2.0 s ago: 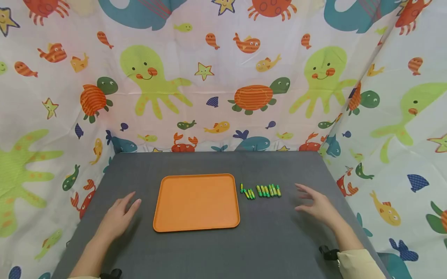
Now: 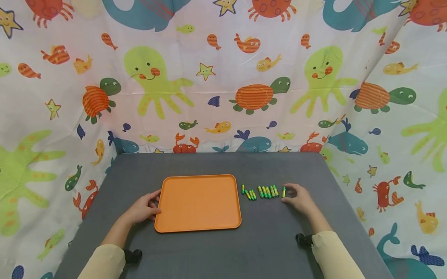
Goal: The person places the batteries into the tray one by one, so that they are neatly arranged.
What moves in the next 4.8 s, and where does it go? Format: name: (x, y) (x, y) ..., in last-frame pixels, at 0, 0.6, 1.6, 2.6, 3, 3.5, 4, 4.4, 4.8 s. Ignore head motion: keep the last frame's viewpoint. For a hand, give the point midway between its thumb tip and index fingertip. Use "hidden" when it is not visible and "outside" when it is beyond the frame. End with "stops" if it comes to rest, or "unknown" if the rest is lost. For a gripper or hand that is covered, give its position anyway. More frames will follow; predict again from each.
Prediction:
green and yellow battery: (284, 192) (280, 187) (252, 177) (214, 184) (202, 188) (190, 194) (187, 199) stops
right hand: (283, 191) (280, 186) (251, 177) (214, 184) (203, 189) (191, 194) (187, 198) (187, 196) (191, 189)

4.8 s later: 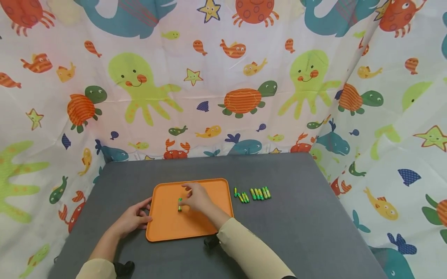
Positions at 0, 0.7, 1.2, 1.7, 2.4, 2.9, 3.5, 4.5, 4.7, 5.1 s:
green and yellow battery: (267, 192) (267, 192) (267, 192) (267, 192) (267, 192) (269, 193) (271, 187) (235, 183) (226, 184) (208, 187)
right hand: (182, 194) (206, 178) (230, 174) (252, 179) (266, 191) (268, 193) (271, 186) (234, 182) (225, 183) (208, 187)

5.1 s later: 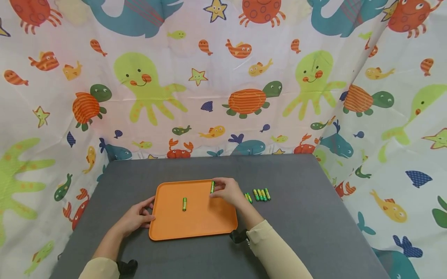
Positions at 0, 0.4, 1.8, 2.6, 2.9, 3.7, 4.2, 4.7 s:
green and yellow battery: (212, 187) (201, 195) (189, 203) stops
right hand: (213, 187) (201, 194) (189, 202) (190, 201) (196, 196) (214, 182) (235, 181) (256, 181)

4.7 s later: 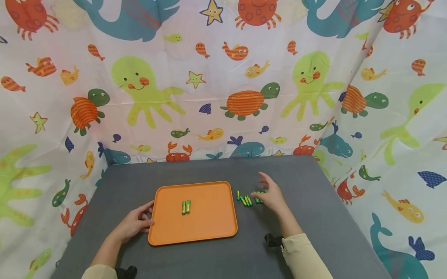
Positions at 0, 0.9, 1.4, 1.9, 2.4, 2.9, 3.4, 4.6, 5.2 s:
green and yellow battery: (267, 195) (267, 195) (269, 195) (272, 193) (265, 185) (251, 181) (231, 181) (201, 200) (194, 206)
right hand: (256, 182) (268, 194) (268, 195) (272, 192) (264, 183) (250, 180) (231, 180) (201, 200) (195, 205)

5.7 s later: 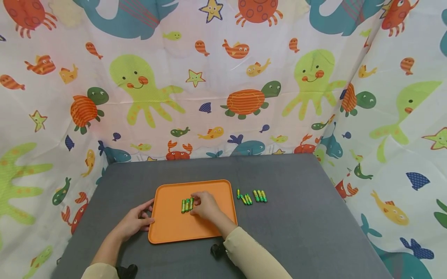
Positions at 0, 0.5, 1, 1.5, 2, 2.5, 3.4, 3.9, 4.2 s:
right hand: (193, 202) (193, 202) (203, 196) (213, 186) (235, 181) (253, 187) (264, 195) stops

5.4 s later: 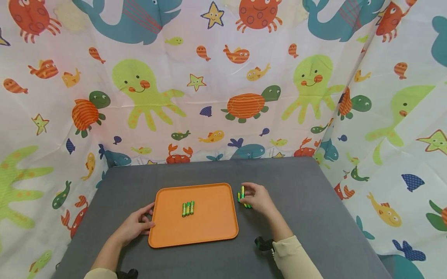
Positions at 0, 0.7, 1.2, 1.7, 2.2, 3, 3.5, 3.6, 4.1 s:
green and yellow battery: (242, 192) (222, 192) (209, 197) (201, 202) (197, 206) stops
right hand: (242, 191) (222, 192) (210, 196) (201, 202) (197, 206) (196, 207) (198, 204) (199, 203) (204, 193)

